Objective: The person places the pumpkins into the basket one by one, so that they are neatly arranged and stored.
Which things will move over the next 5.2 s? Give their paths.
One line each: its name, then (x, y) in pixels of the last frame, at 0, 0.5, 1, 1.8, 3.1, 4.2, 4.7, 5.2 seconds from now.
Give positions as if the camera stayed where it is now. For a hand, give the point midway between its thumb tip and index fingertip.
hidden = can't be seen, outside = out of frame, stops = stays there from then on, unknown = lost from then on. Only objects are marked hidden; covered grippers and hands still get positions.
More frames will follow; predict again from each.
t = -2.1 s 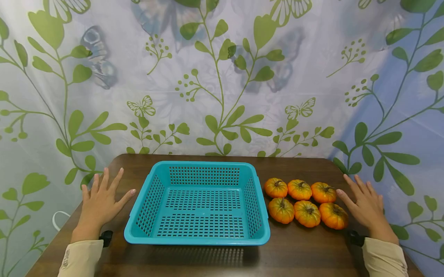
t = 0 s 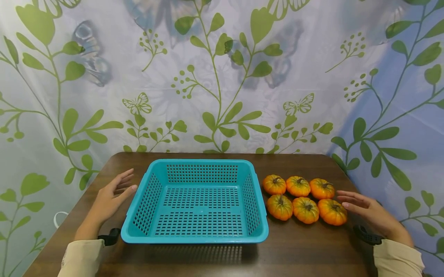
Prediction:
small orange pumpkin: (332, 212) (332, 212) (332, 212) (332, 211) (326, 191) (308, 187) (299, 186) (289, 184)
left hand: (136, 178) (140, 181) (145, 183) (151, 186) stops
right hand: (344, 199) (341, 204) (338, 207) (337, 208) (330, 188) (313, 185) (304, 183) (294, 181)

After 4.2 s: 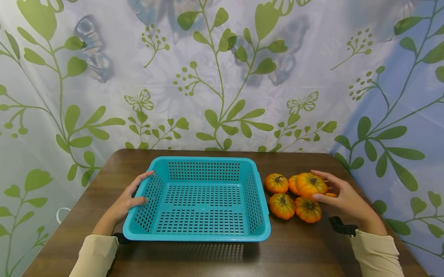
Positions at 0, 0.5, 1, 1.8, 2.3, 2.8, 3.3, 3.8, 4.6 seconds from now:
small orange pumpkin: (311, 186) (302, 185) (292, 183) (275, 181) (267, 182) (260, 184) (254, 182) (246, 182) (229, 180)
right hand: (316, 184) (307, 183) (297, 180) (280, 178) (271, 180) (264, 181) (258, 179) (250, 179) (232, 178)

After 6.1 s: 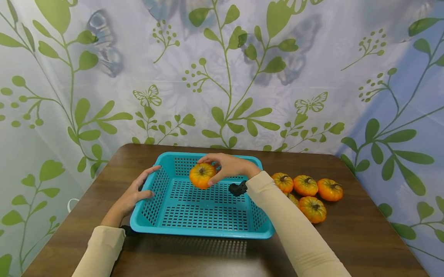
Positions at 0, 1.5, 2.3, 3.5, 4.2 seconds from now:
small orange pumpkin: (203, 175) (184, 181) (182, 185) (178, 183) (178, 182)
right hand: (206, 174) (186, 179) (184, 183) (184, 180) (190, 176)

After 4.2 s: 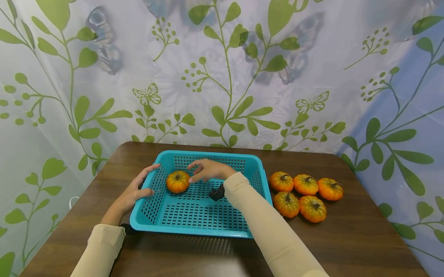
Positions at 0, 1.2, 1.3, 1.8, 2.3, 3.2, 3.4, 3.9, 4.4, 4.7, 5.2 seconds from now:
right hand: (190, 175) (189, 158) (190, 158) (194, 156) (200, 153) (226, 166) (233, 169) (251, 176) (269, 183) (280, 185) (299, 189)

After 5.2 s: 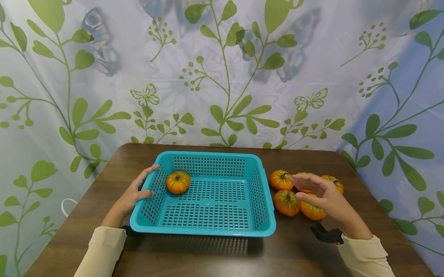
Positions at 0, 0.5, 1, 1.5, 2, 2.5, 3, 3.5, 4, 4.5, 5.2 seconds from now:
small yellow-orange pumpkin: (313, 209) (313, 209) (313, 209) (313, 209) (313, 209) (314, 207) (314, 207) (315, 207) (315, 203) (312, 196) (302, 191)
right hand: (299, 187) (313, 190) (320, 193) (323, 199) (322, 202) (319, 204) (319, 205) (320, 205) (321, 201) (318, 194) (307, 189)

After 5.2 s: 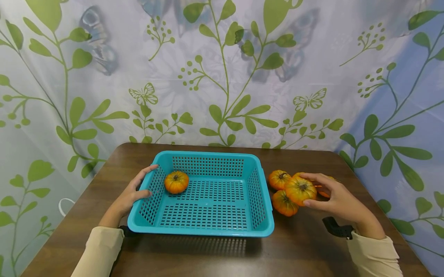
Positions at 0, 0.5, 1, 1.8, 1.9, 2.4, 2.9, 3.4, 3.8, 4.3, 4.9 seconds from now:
small yellow-orange pumpkin: (300, 191) (289, 188) (276, 186) (257, 184) (254, 184) (242, 183) (232, 180) (224, 177) (218, 176) (210, 176) (204, 174)
right hand: (306, 189) (294, 186) (280, 185) (261, 182) (259, 183) (246, 181) (237, 177) (228, 175) (221, 174) (213, 173) (206, 172)

